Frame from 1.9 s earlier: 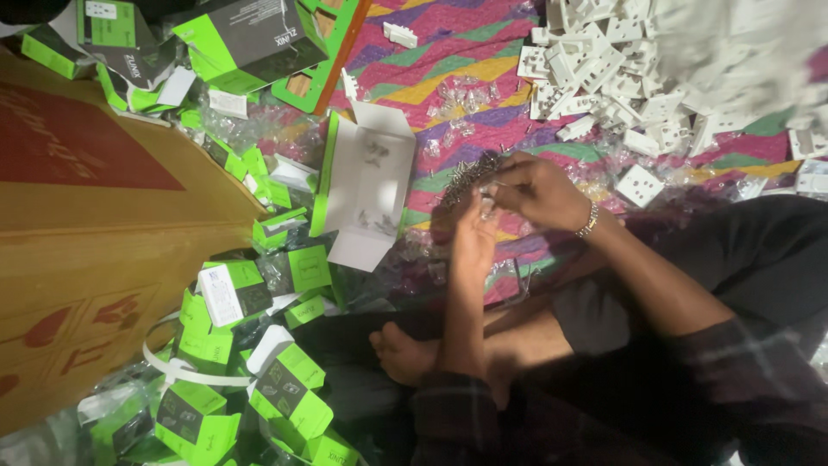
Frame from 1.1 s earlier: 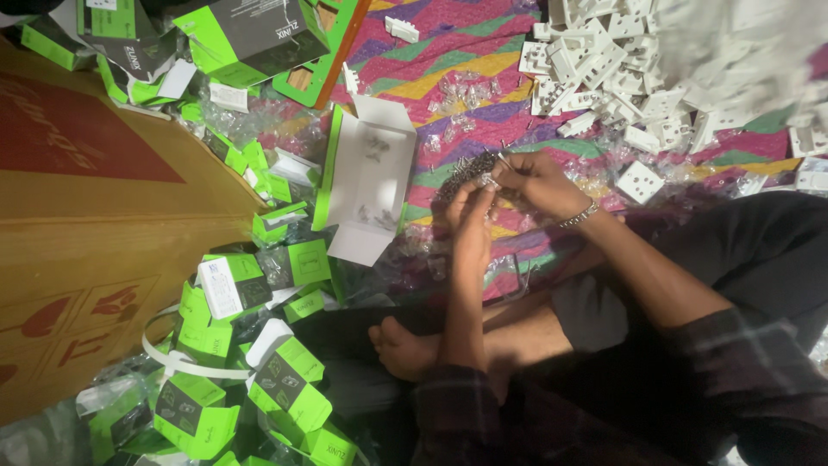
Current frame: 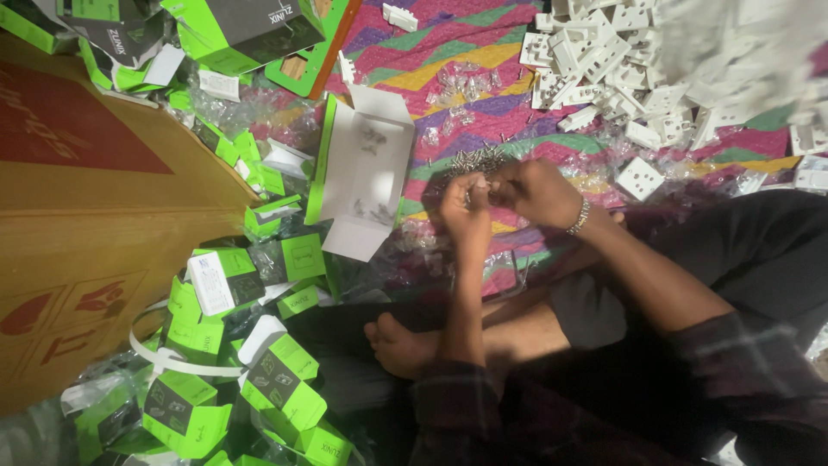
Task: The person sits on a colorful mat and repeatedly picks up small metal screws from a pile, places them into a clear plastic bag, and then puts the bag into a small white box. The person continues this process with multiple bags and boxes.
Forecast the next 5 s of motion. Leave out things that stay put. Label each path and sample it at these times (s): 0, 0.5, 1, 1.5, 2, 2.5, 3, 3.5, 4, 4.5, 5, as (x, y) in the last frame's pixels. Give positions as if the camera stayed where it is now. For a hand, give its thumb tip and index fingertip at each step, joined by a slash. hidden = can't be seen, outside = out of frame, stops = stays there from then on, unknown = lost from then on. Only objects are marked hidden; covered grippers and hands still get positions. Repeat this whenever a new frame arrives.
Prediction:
small clear plastic bag of screws: (481, 185) (484, 182) (488, 193) (495, 204) (460, 182) (466, 178) (457, 180) (463, 181) (484, 177) (479, 191) (470, 176)
left hand: (481, 180)/(480, 174) (491, 193)/(478, 177) (488, 187)/(492, 179) (507, 201)/(507, 198) (459, 179)/(468, 199) (458, 177)/(478, 193) (459, 179)/(473, 184) (465, 179)/(477, 185) (478, 179)/(482, 177) (468, 180)/(478, 180) (471, 181)/(468, 171)
right hand: (494, 192)/(494, 187) (503, 157)/(491, 152) (485, 182)/(476, 187) (575, 77)/(573, 97) (493, 155)/(496, 160) (480, 185)/(485, 180) (490, 157)/(490, 151) (516, 169)/(520, 156) (486, 186)/(486, 176) (482, 179)/(485, 180) (489, 179)/(497, 170)

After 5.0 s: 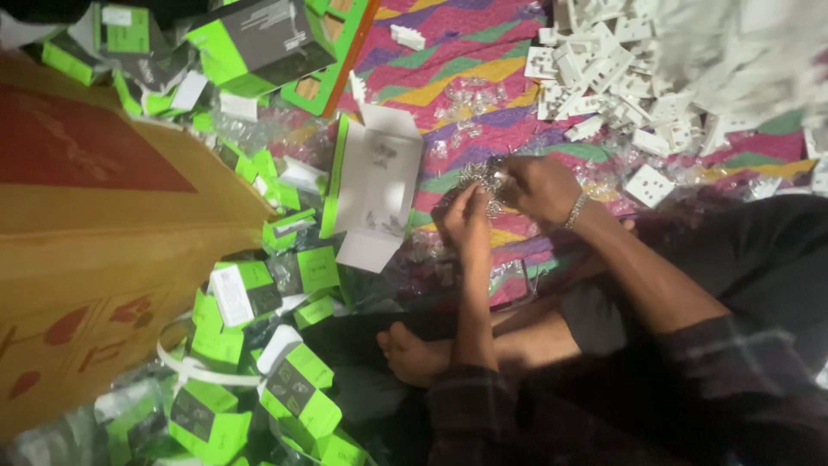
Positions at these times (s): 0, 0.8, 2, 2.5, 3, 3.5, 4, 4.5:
small clear plastic bag of screws: (481, 185) (491, 189) (466, 212) (481, 205) (493, 185) (490, 185) (488, 189) (482, 197)
small metal screw: hidden hidden hidden (495, 204) (501, 171) (511, 162) hidden hidden
left hand: (481, 190)/(479, 180) (482, 190)/(486, 183) (443, 188)/(467, 188) (450, 190)/(475, 169) (491, 188)/(492, 183) (492, 188)/(488, 184) (488, 187)/(490, 184) (472, 198)/(471, 186)
right hand: (500, 187)/(508, 178) (494, 193)/(500, 188) (606, 173)/(613, 156) (493, 215)/(483, 199) (500, 187)/(506, 195) (505, 177)/(507, 179) (504, 202)/(504, 198) (491, 204)/(487, 202)

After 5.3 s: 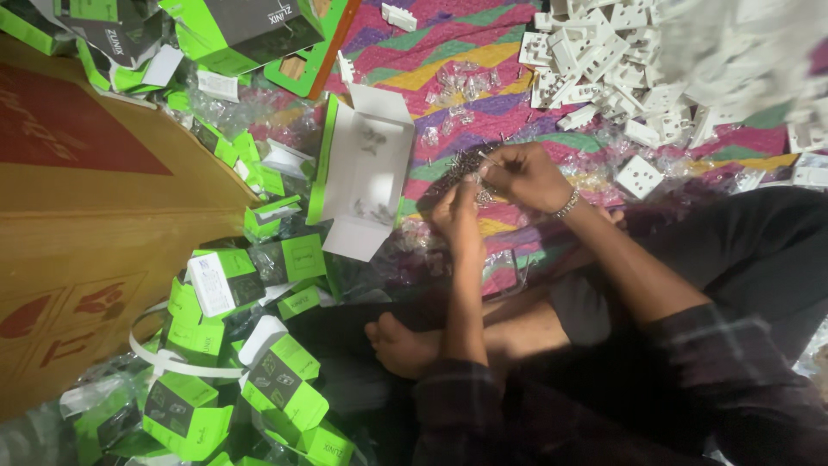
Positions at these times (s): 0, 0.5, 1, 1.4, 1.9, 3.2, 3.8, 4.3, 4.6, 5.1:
small metal screw: hidden (491, 153) (490, 152) (489, 151) (480, 175) (491, 146) (487, 154) (481, 154) (479, 168) (475, 170)
left hand: (468, 180)/(476, 181) (489, 182)/(498, 183) (478, 188)/(477, 185) (475, 180)/(473, 167) (464, 181)/(463, 175) (476, 180)/(474, 171) (470, 179)/(470, 170) (478, 182)/(474, 170) (461, 180)/(466, 174) (465, 177)/(465, 167)
right hand: (484, 173)/(481, 175) (488, 163)/(491, 178) (480, 159)/(486, 170) (480, 161)/(482, 174) (473, 189)/(465, 175) (485, 168)/(481, 167) (483, 175)/(480, 175) (481, 175)/(479, 175) (474, 184)/(474, 183) (473, 189)/(470, 171)

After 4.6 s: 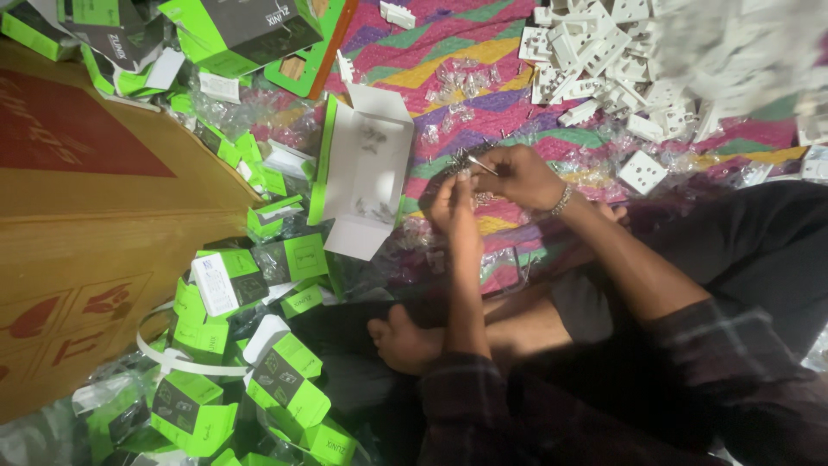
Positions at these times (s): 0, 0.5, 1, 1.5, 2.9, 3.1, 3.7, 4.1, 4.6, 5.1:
small clear plastic bag of screws: (466, 172) (469, 168) (474, 174) (496, 172) (483, 173) (479, 173) (493, 170) (491, 164) (483, 170) (483, 164)
small metal screw: (481, 164) (477, 167) (495, 157) (512, 148) hidden hidden (506, 150) hidden hidden hidden
left hand: (464, 177)/(469, 171) (468, 174)/(468, 164) (476, 174)/(485, 177) (495, 176)/(504, 176) (480, 174)/(483, 168) (476, 175)/(480, 171) (490, 174)/(492, 166) (486, 166)/(494, 169) (477, 169)/(487, 167) (480, 167)/(485, 164)
right hand: (476, 181)/(477, 180) (476, 186)/(473, 168) (480, 168)/(482, 175) (498, 158)/(495, 165) (490, 175)/(492, 174) (491, 176)/(492, 174) (497, 166)/(509, 175) (500, 162)/(497, 169) (493, 172)/(484, 173) (488, 166)/(484, 169)

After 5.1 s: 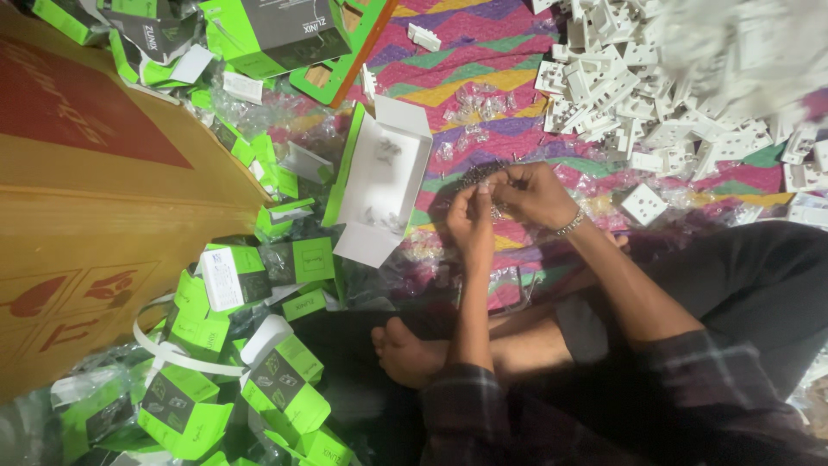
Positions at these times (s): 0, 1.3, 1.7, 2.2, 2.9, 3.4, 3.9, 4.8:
small clear plastic bag of screws: (486, 186) (474, 198) (472, 195) (483, 206) (491, 190) (497, 203) (489, 201) (498, 197)
left hand: (483, 189)/(488, 187) (478, 194)/(476, 190) (475, 191)/(478, 204) (448, 191)/(478, 171) (491, 202)/(489, 188) (498, 204)/(498, 200) (484, 202)/(487, 197) (498, 203)/(497, 202)
right hand: (492, 188)/(488, 191) (502, 192)/(510, 192) (525, 164)/(526, 177) (636, 130)/(649, 105) (496, 194)/(499, 195) (502, 197)/(502, 202) (500, 200)/(497, 202) (507, 196)/(508, 203)

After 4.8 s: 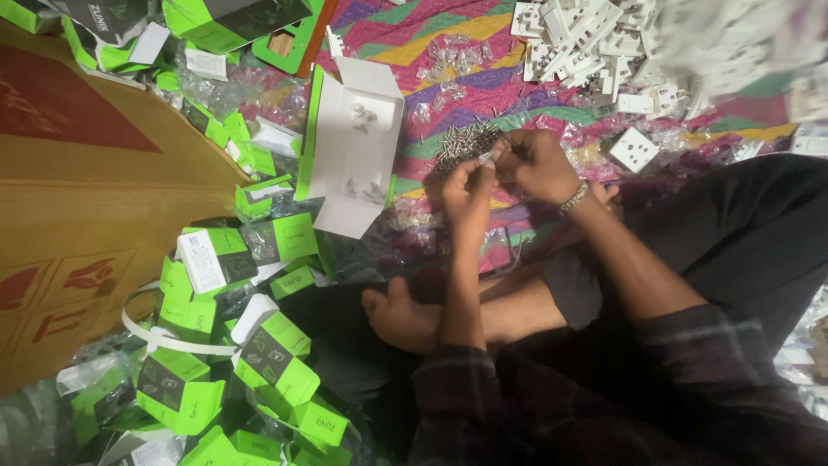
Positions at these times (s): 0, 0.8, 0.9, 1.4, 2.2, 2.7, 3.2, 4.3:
left hand: (490, 165)/(490, 164) (493, 158)/(500, 159) (490, 157)/(493, 155) (479, 153)/(486, 154) (507, 173)/(509, 162) (487, 162)/(484, 157) (476, 160)/(473, 156) (493, 167)/(497, 168)
right hand: (498, 157)/(500, 164) (500, 152)/(510, 160) (504, 146)/(510, 163) (502, 171)/(500, 170) (518, 145)/(515, 131) (490, 159)/(494, 164) (483, 168)/(488, 171) (503, 140)/(505, 156)

